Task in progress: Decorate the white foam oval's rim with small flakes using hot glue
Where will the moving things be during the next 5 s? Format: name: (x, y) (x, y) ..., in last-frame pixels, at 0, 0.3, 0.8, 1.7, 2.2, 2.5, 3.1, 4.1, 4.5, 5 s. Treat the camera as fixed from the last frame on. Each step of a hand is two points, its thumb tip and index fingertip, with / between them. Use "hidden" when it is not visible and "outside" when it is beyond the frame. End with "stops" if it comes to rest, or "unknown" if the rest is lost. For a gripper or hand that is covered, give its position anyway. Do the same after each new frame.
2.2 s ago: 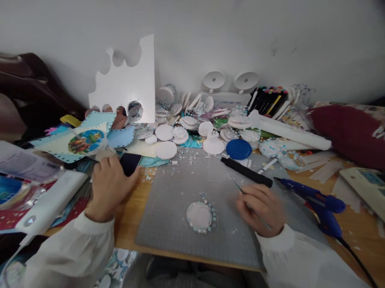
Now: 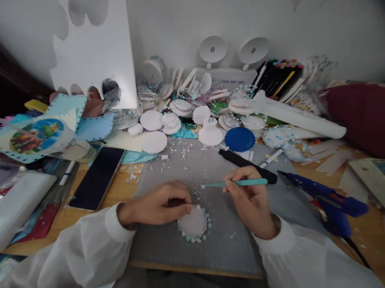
teal tweezers: (237, 183) (234, 190) (228, 196) (222, 191) (221, 192) (220, 191) (219, 187) (220, 191) (219, 192) (222, 184)
left hand: (193, 209)/(187, 216) (188, 211)/(187, 217) (190, 209)/(187, 217) (189, 211)/(189, 217) (190, 211)/(190, 217) (189, 211)/(190, 217) (190, 210)/(188, 218) (191, 203)/(179, 210) (184, 178)/(181, 198) (189, 190)/(193, 187)
right hand: (228, 180)/(234, 182) (226, 189)/(232, 191) (218, 196)/(223, 199) (214, 192)/(218, 191) (213, 192)/(216, 192) (212, 192)/(215, 192) (214, 185)/(218, 186) (211, 195)/(212, 194) (211, 195)/(210, 197) (217, 184)/(222, 184)

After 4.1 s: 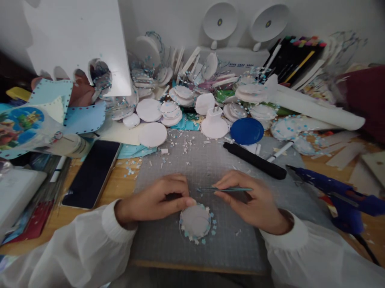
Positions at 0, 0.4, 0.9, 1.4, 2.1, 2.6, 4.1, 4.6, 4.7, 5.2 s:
teal tweezers: (227, 190) (226, 191) (230, 182) (224, 183) (226, 184) (227, 185) (168, 220) (172, 214) stops
blue hot glue gun: (341, 194) (341, 194) (341, 194) (341, 194) (341, 194) (341, 194) (341, 194) (311, 178) (306, 175) (285, 163)
left hand: (195, 202)/(182, 209) (187, 176)/(184, 196) (193, 189)/(197, 184) (193, 190)/(192, 193) (192, 190)/(193, 193) (193, 191)/(194, 193) (179, 205)/(165, 209) (184, 200)/(166, 201) (184, 199)/(167, 201) (184, 205)/(164, 204)
right hand: (217, 193)/(218, 193) (217, 193)/(217, 195) (225, 182)/(230, 182) (221, 183)/(227, 184) (221, 185)/(225, 184) (221, 185)/(225, 184) (236, 258)/(214, 262) unknown

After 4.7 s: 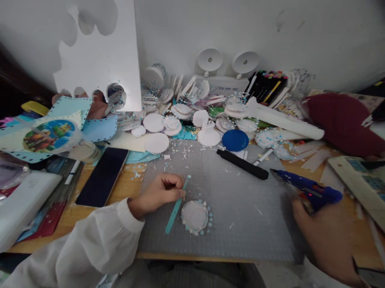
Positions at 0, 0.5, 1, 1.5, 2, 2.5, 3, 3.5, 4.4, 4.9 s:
teal tweezers: (177, 206) (177, 207) (177, 209) (177, 210) (178, 210) (177, 210) (178, 212) (180, 209) (214, 196) (223, 177)
blue hot glue gun: (285, 175) (269, 166) (242, 181) (242, 180) (241, 179) (239, 180) (267, 181) (300, 183) stops
left hand: (186, 193)/(172, 196) (186, 198)/(170, 198) (188, 201)/(171, 200) (188, 203)/(170, 201) (188, 203)/(171, 201) (188, 202)/(171, 202) (188, 199)/(170, 201) (188, 193)/(170, 197) (188, 180)/(188, 200) (192, 205)/(180, 212)

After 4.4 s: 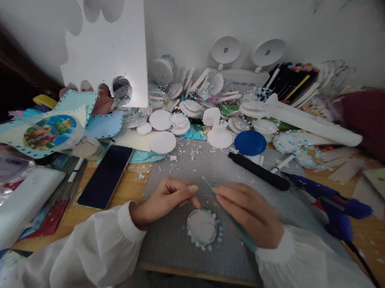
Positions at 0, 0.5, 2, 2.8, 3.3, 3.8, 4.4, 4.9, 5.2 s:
teal tweezers: (229, 212) (240, 189) (234, 189) (223, 191) (236, 183) (233, 181) (250, 168) (241, 168) (241, 170)
left hand: (197, 188)/(196, 210) (200, 216)/(187, 224) (203, 213)/(184, 219) (204, 218)/(188, 226) (205, 215)/(188, 223) (204, 214)/(188, 223) (204, 217)/(190, 222) (123, 169)/(101, 158) (125, 163)/(103, 158)
right hand: (224, 204)/(214, 204) (232, 190)/(232, 192) (228, 190)/(227, 191) (220, 187)/(221, 194) (236, 179)/(234, 184) (233, 178)/(231, 181) (243, 173)/(239, 168) stops

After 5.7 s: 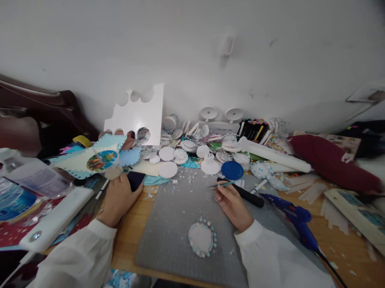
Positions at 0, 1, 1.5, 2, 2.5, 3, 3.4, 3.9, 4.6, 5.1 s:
plain white foam disc: (167, 170) (167, 170) (179, 172) stops
pale yellow paper sheets: (146, 167) (146, 167) (146, 167) (157, 168) (158, 169) (160, 166) (160, 166) (162, 164) (161, 162) (157, 159)
turquoise paper sheets: (155, 180) (155, 180) (155, 180) (155, 180) (155, 180) (155, 180) (159, 177) (159, 176) (159, 174) (160, 171)
left hand: (142, 182)/(127, 178) (157, 183)/(148, 181) (175, 186)/(182, 176) (150, 166)/(158, 161) (151, 174)/(160, 166) (153, 171)/(160, 168) (162, 175)/(162, 169) (160, 169)/(162, 166) (159, 166)/(162, 164) (154, 167)/(164, 162)

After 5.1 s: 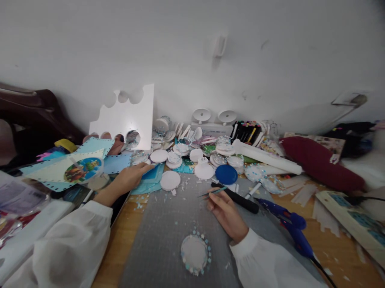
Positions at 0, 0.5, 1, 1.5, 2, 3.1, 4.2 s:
black smartphone: (118, 205) (118, 205) (118, 205) (118, 205) (118, 205) (111, 207) (109, 204)
pale yellow paper sheets: (149, 166) (150, 168) (149, 174) (142, 174) stops
left hand: (145, 174)/(156, 168) (151, 178)/(155, 173) (146, 186)/(146, 181) (142, 199)/(140, 204) (156, 193)/(152, 198) (124, 204)/(118, 189) (150, 206)/(148, 211)

